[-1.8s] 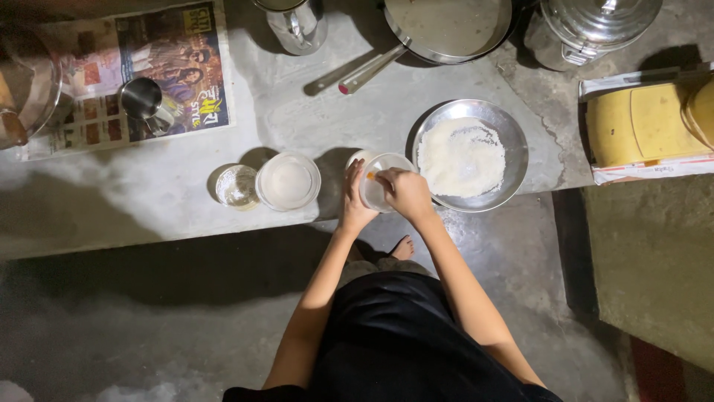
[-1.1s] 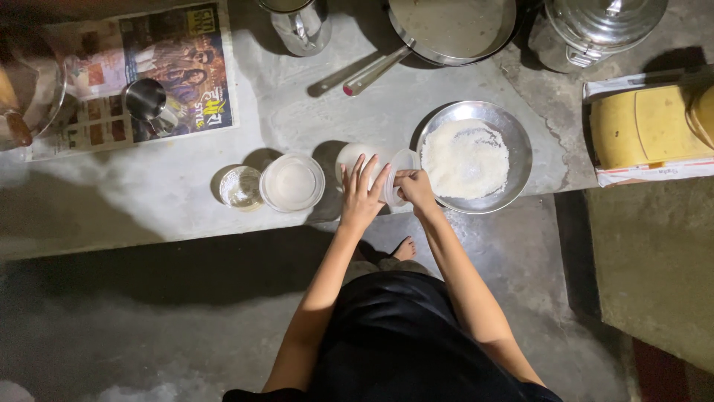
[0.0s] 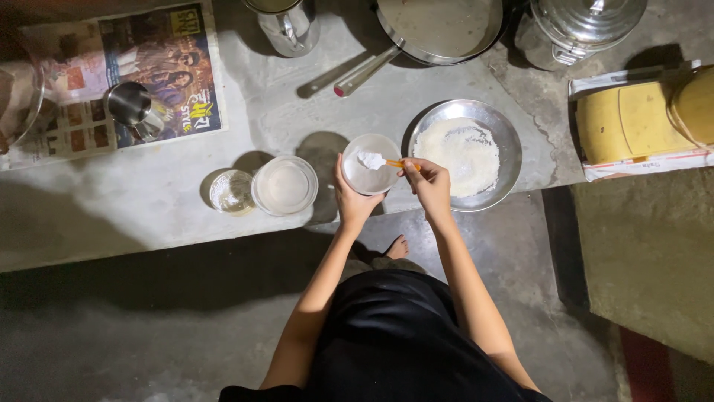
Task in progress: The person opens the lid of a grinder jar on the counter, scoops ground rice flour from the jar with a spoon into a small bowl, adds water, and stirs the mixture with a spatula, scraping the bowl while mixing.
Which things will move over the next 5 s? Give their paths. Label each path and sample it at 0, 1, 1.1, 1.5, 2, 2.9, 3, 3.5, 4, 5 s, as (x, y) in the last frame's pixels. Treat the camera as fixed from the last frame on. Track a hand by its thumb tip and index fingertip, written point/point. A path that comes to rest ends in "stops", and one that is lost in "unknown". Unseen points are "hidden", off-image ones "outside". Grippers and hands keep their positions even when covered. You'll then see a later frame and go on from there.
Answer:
small orange plastic spoon: (390, 163) (378, 169) (377, 168) (383, 161) (381, 169) (390, 156) (386, 159) (383, 154) (361, 170) (385, 153)
round clear plastic lid: (286, 185) (286, 185) (286, 185) (286, 185) (286, 185) (286, 183) (286, 186) (235, 189) (183, 211) (178, 204)
left hand: (386, 187)/(338, 155) (384, 191)/(336, 157) (384, 189)/(335, 157) (392, 184)/(338, 158) (394, 187)/(338, 159) (278, 202)/(252, 196) (278, 202)/(251, 194) (227, 211)/(189, 201) (180, 231)/(145, 230) (313, 196)/(249, 189)
right hand: (407, 162)/(401, 161) (405, 184)/(394, 175) (405, 183)/(394, 174) (403, 177)/(401, 169) (404, 181)/(399, 173) (419, 165)/(412, 161) (417, 168)/(409, 164) (410, 167)/(405, 160) (388, 183)/(384, 176) (409, 165)/(407, 157)

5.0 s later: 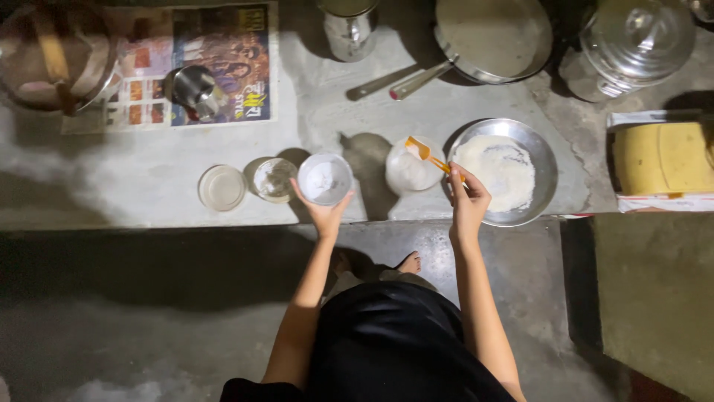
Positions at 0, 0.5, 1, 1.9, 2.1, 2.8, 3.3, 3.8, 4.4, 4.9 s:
small orange plastic spoon: (431, 157) (448, 153) (402, 144) (428, 134) (427, 144) (415, 162) (413, 157) (413, 164) (443, 158) (425, 166)
steel grinder jar with rice flour: (325, 180) (341, 170) (387, 160) (407, 153) (407, 151) (404, 148) (403, 146) (399, 148) (373, 140) (373, 138)
left hand: (350, 194)/(291, 181) (355, 186)/(307, 165) (393, 174)/(359, 144) (412, 168)/(386, 132) (410, 165)/(385, 131) (407, 162)/(386, 127) (408, 160)/(389, 126) (400, 164)/(400, 131) (388, 160)/(353, 124) (390, 159)/(347, 122)
right hand: (453, 171)/(451, 163) (485, 159)/(471, 155) (423, 168)/(414, 156) (448, 150)/(444, 146) (447, 148)/(442, 146) (441, 155)/(433, 158) (436, 153)/(430, 154) (437, 159)/(424, 159) (474, 153)/(462, 154) (436, 181)/(434, 176)

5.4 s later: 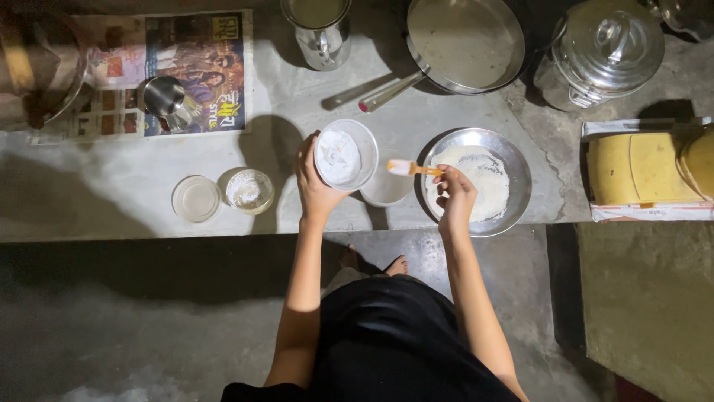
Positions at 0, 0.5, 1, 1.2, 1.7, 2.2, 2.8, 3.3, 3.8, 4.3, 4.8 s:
small orange plastic spoon: (415, 169) (363, 151) (354, 176) (366, 173) (374, 169) (375, 172) (380, 173) (390, 171) (403, 181) (396, 183) (379, 152)
steel grinder jar with rice flour: (343, 156) (361, 164) (362, 162) (359, 160) (362, 161) (354, 156) (355, 157) (352, 158) (336, 151) (341, 153) (356, 161)
left hand: (362, 175)/(315, 140) (373, 185)/(335, 143) (378, 184)/(335, 139) (372, 180)/(332, 139) (375, 180)/(339, 139) (366, 171)/(352, 137) (365, 169)/(351, 139) (364, 171)/(338, 142) (349, 172)/(312, 139) (356, 175)/(317, 139) (367, 182)/(329, 141)
right hand: (450, 168)/(438, 166) (381, 167)/(377, 159) (373, 186)/(369, 180) (391, 180)/(388, 177) (388, 180)/(386, 176) (396, 164)/(384, 168) (401, 166)/(389, 171) (422, 165)/(411, 169) (419, 186)/(417, 184) (409, 199)/(403, 193) (408, 169)/(402, 164)

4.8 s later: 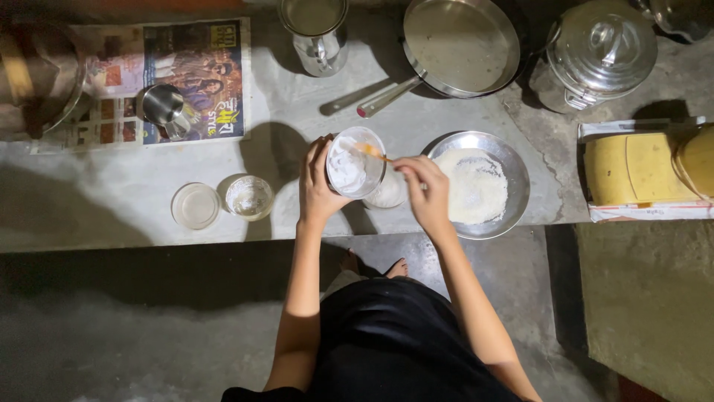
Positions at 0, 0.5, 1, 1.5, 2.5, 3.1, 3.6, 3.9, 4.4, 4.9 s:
small orange plastic spoon: (376, 153) (373, 172) (372, 174) (395, 165) (394, 181) (367, 152) (366, 174) (370, 175) (387, 168) (396, 176)
steel grinder jar with rice flour: (354, 163) (357, 161) (351, 159) (347, 156) (339, 158) (352, 165) (352, 162) (350, 160) (346, 158) (334, 156)
left hand: (364, 184)/(327, 144) (366, 178)/(338, 140) (363, 172)/(353, 144) (360, 172)/(334, 139) (353, 177)/(319, 144) (363, 185)/(325, 144) (362, 175)/(334, 144) (360, 173)/(347, 147) (359, 171)/(331, 143) (350, 175)/(312, 142)
right hand: (405, 169)/(399, 165) (397, 163)/(386, 169) (392, 170)/(381, 170) (430, 165)/(417, 165) (403, 197)/(399, 194) (390, 170)/(385, 165) (390, 166)/(379, 172) (392, 169)/(380, 172) (420, 166)/(408, 167) (415, 180)/(410, 179)

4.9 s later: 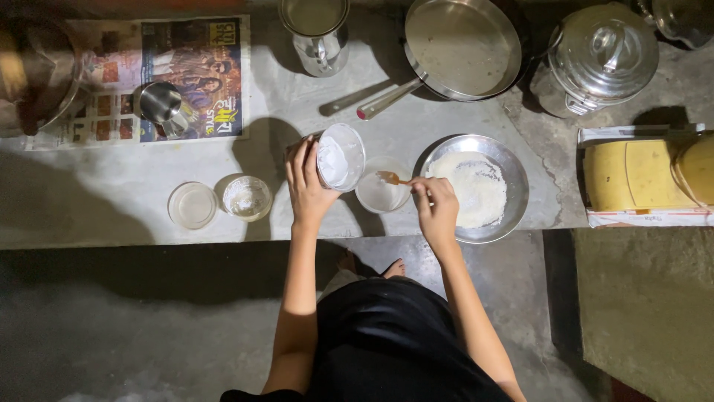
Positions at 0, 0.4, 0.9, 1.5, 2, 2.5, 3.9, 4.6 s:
small orange plastic spoon: (397, 180) (389, 191) (371, 158) (365, 181) (372, 177) (403, 177) (374, 167) (380, 174)
steel grinder jar with rice flour: (335, 159) (337, 161) (351, 166) (354, 165) (348, 163) (337, 160) (355, 165) (345, 162)
left hand: (350, 178)/(314, 144) (351, 180)/(316, 147) (359, 183)/(321, 148) (360, 174)/(333, 148) (359, 175)/(346, 150) (350, 177)/(320, 146) (362, 177)/(342, 148) (355, 175)/(334, 148)
right hand: (416, 185)/(411, 183) (404, 205)/(396, 199) (403, 175)/(399, 171) (390, 176)/(380, 180) (397, 176)/(385, 177) (434, 178)/(422, 178) (395, 169)/(387, 170) (413, 174)/(401, 175)

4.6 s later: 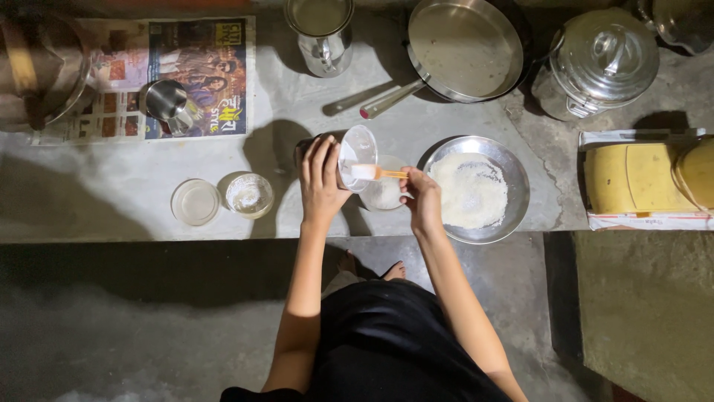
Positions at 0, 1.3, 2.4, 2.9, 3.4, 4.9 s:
small orange plastic spoon: (382, 172) (398, 177) (391, 163) (390, 152) stops
steel grinder jar with rice flour: (347, 159) (358, 166) (377, 167) (376, 165) stops
left hand: (357, 172)/(336, 145) (371, 181)/(327, 152) (381, 177)/(361, 151) (379, 177)/(360, 151) (380, 179)/(355, 140) (374, 176)/(361, 143)
right hand: (415, 172)/(403, 173) (428, 192)/(422, 191) (405, 176)/(405, 177) (408, 172)/(406, 169) (410, 172)/(407, 173) (400, 170)/(401, 169)

